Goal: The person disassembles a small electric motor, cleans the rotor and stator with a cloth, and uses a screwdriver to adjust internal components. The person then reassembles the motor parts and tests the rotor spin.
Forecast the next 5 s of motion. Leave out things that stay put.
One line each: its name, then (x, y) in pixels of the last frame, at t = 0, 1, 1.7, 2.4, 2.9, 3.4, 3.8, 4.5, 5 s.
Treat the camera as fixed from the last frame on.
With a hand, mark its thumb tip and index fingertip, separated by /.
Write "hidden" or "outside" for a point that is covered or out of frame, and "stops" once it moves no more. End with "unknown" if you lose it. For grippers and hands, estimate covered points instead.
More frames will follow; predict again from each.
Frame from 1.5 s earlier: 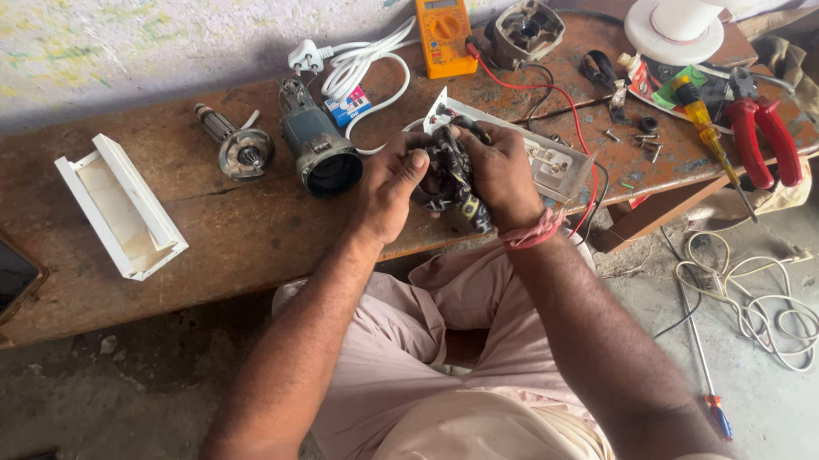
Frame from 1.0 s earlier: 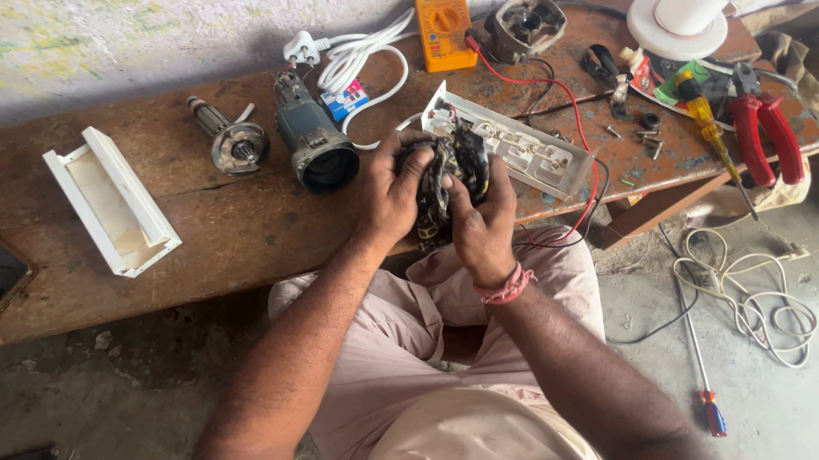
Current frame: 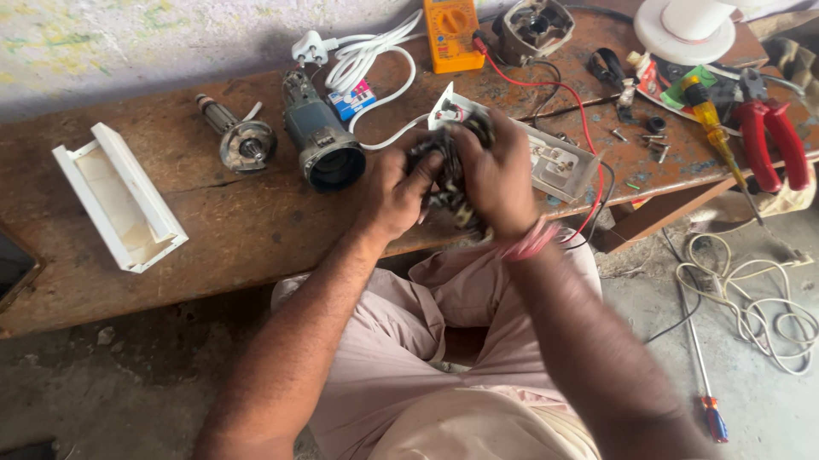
dark patterned cloth rag: (457, 172) (527, 110) (466, 172) (468, 175) (453, 181) (610, 54) (676, 15) (637, 39) (637, 39)
black plastic baffle ring: (425, 156) (436, 161) (438, 172) (443, 178) (440, 175) (437, 172) (434, 163) (462, 163) (449, 174)
left hand: (440, 154)/(447, 143) (429, 146)/(431, 163) (436, 152)/(442, 149) (442, 160)/(443, 152) (427, 148)/(436, 145) (420, 150)/(439, 147) (414, 139)/(434, 137) (341, 141)/(351, 120) (310, 169)/(339, 108)
right hand: (455, 126)/(465, 133) (543, 84)/(540, 71) (455, 128)/(451, 147) (447, 130)/(445, 139) (468, 151)/(472, 150) (650, 15)/outside (677, 12)/outside (450, 195)/(475, 117) (454, 200)/(456, 130)

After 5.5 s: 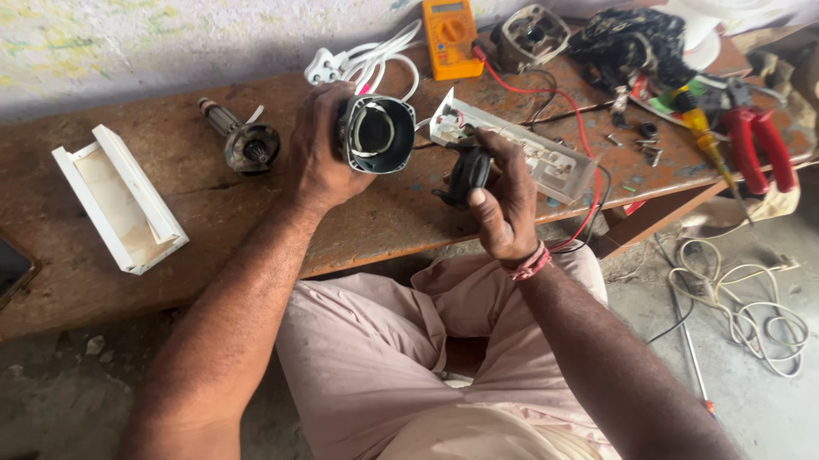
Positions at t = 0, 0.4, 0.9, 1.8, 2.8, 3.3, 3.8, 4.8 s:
black plastic baffle ring: (468, 176) (453, 174) (429, 161) (417, 156) (408, 156) (407, 156) (405, 159) (402, 145)
grey-blue motor housing: (369, 130) (387, 149) (388, 146) (395, 143) (386, 146) (383, 147) (380, 148) (390, 133)
left hand: (393, 140)/(353, 94) (397, 158)/(376, 106) (403, 156)/(378, 103) (413, 159)/(384, 106) (398, 165)/(387, 110) (406, 161)/(379, 108) (398, 161)/(380, 108) (398, 186)/(381, 99)
right hand: (474, 194)/(483, 134) (447, 216)/(468, 137) (413, 191)/(456, 129) (389, 189)/(442, 125) (390, 199)/(430, 127) (388, 202)/(431, 119) (390, 201)/(428, 121) (423, 168)/(417, 137)

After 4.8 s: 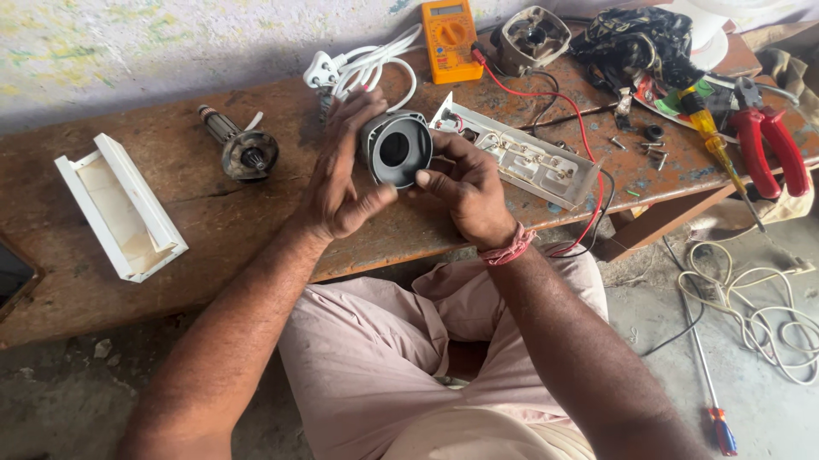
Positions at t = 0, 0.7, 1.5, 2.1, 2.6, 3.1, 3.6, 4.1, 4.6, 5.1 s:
dark patterned cloth rag: (635, 49) (635, 49) (635, 49) (606, 45) (662, 27) (407, 160) (396, 191) (471, 178) (397, 211) (401, 194)
black plastic baffle ring: (399, 151) (385, 162) (407, 166) (384, 164) (379, 165) (382, 167) (384, 170) (387, 173) (380, 168) (384, 180)
grey-blue motor housing: (381, 141) (346, 146) (393, 152) (359, 156) (345, 157) (321, 141) (325, 149) (336, 163) (331, 159) (332, 155)
left hand: (394, 192)/(377, 105) (376, 159)/(380, 114) (422, 216)/(389, 116) (422, 187)/(375, 113) (416, 187)/(382, 125) (414, 187)/(388, 126) (413, 182)/(396, 131) (423, 190)/(393, 132) (413, 181)/(393, 130) (416, 192)/(401, 137)
right hand: (421, 174)/(415, 142) (424, 164)/(415, 162) (440, 136)/(424, 157) (626, 47)/(632, 52) (641, 67)/(672, 37) (391, 186)/(387, 170) (398, 219)/(393, 185) (453, 178)/(458, 159) (394, 219)/(385, 191) (413, 207)/(412, 175)

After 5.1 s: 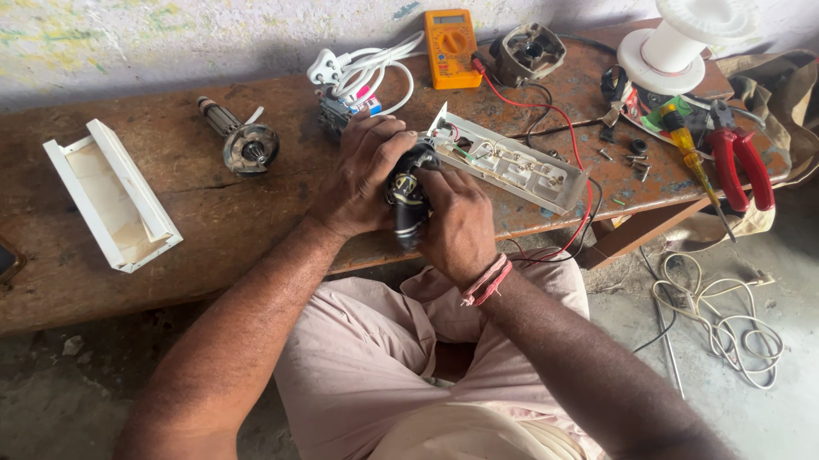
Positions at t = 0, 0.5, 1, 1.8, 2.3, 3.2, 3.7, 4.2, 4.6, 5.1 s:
dark patterned cloth rag: (409, 192) (645, 85) (542, 187) (508, 194) (525, 186) (527, 181) (531, 198) (524, 173) (527, 198) (540, 197)
black plastic baffle ring: (406, 175) (407, 185) (427, 188) (427, 188) (427, 188) (427, 188) (427, 188) (427, 188) (427, 188) hidden
grey-blue motor housing: (374, 146) (384, 164) (413, 165) stops
motor rotor with metal end plate: (241, 138) (241, 138) (241, 138) (241, 131) (334, 91) (414, 142) (417, 145) (411, 143) (415, 146) (422, 148)
left hand: (420, 191)/(411, 137) (414, 210)/(409, 145) (415, 231)/(410, 145) (241, 105)/(228, 117) (331, 80)/(323, 83) (429, 155)/(405, 119) (433, 158)/(410, 116) (428, 159)/(398, 117) (430, 154)/(424, 121) (442, 158)/(433, 124)
right hand: (417, 205)/(418, 174) (616, 99)/(620, 87) (517, 194)/(525, 179) (488, 203)/(483, 192) (509, 187)/(509, 159) (501, 167)/(504, 163) (493, 191)/(510, 188) (479, 206)/(492, 194) (491, 208)/(505, 198) (500, 217)/(516, 195)

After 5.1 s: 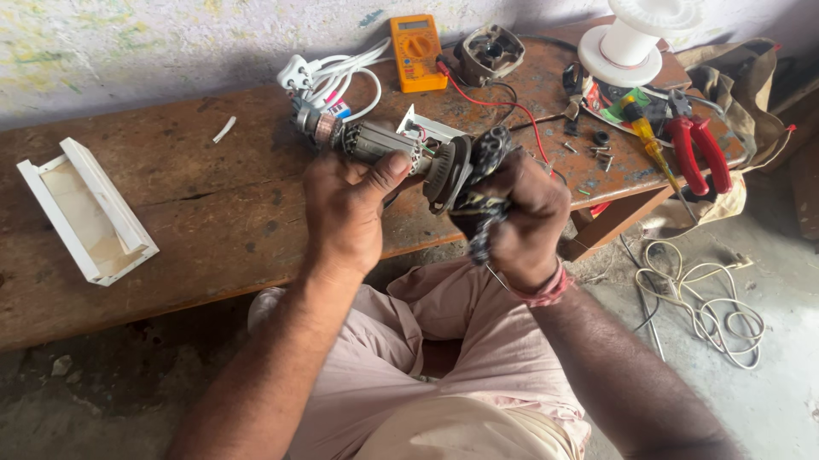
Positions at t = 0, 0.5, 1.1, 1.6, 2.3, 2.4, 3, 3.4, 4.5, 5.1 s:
dark patterned cloth rag: (484, 189) (480, 166) (536, 154) (475, 186) (467, 189) (470, 187) (525, 172) (464, 197) (565, 83) (565, 83)
black plastic baffle ring: hidden hidden hidden hidden hidden hidden hidden hidden (357, 179) (331, 179)
grey-blue motor housing: (311, 109) (311, 109) (311, 109) (311, 109) (311, 109) (311, 109) (311, 109) (311, 109) (330, 147) (311, 136)
motor rotor with metal end plate: (386, 151) (386, 150) (369, 151) (375, 161) (374, 169) (374, 173) (386, 179) (386, 185) (244, 188) (323, 199)
left hand: (403, 159)/(396, 128) (408, 146)/(403, 138) (376, 148)/(375, 130) (388, 157)/(383, 142) (388, 159)/(374, 149) (390, 160)/(376, 150) (363, 156)/(382, 148) (371, 161)/(380, 152) (212, 155)/(228, 149) (301, 176)/(323, 168)
right hand: (462, 212)/(477, 191) (468, 206)/(470, 189) (563, 151)/(538, 143) (477, 228)/(471, 192) (463, 211)/(465, 197) (464, 205)/(470, 194) (537, 183)/(542, 139) (448, 215)/(457, 166) (336, 212)/(362, 134) (391, 273)/(416, 174)

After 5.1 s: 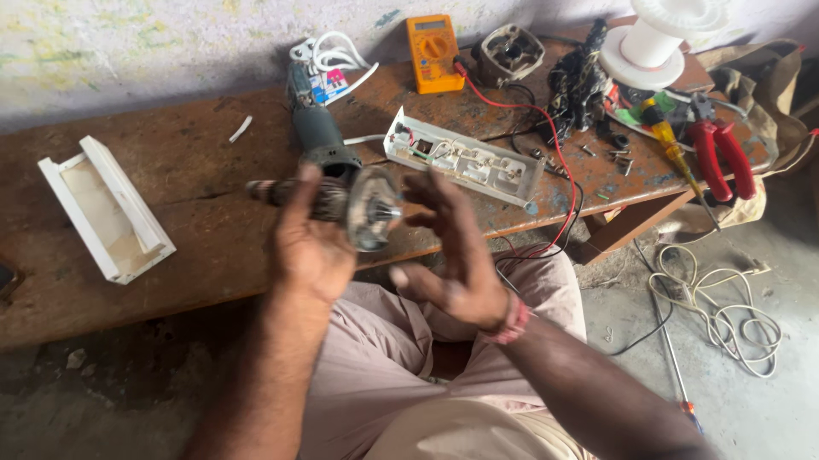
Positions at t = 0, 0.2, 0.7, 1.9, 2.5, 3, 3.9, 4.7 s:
motor rotor with metal end plate: (330, 201) (401, 222) (432, 168) (381, 200) stops
yellow-handled screwdriver: (671, 147) (671, 147) (671, 147) (662, 137) (560, 158) (523, 156) (517, 152) (518, 162)
left hand: (308, 178)/(329, 170) (374, 189)/(394, 201) (411, 211)/(401, 205) (424, 235)/(391, 153) (423, 235)/(399, 164) stops
right hand: (398, 276)/(424, 176) (408, 293)/(459, 179) (413, 206)/(446, 116) (694, 177)/(704, 164) (479, 182)/(485, 166) (443, 184)/(452, 169) stops

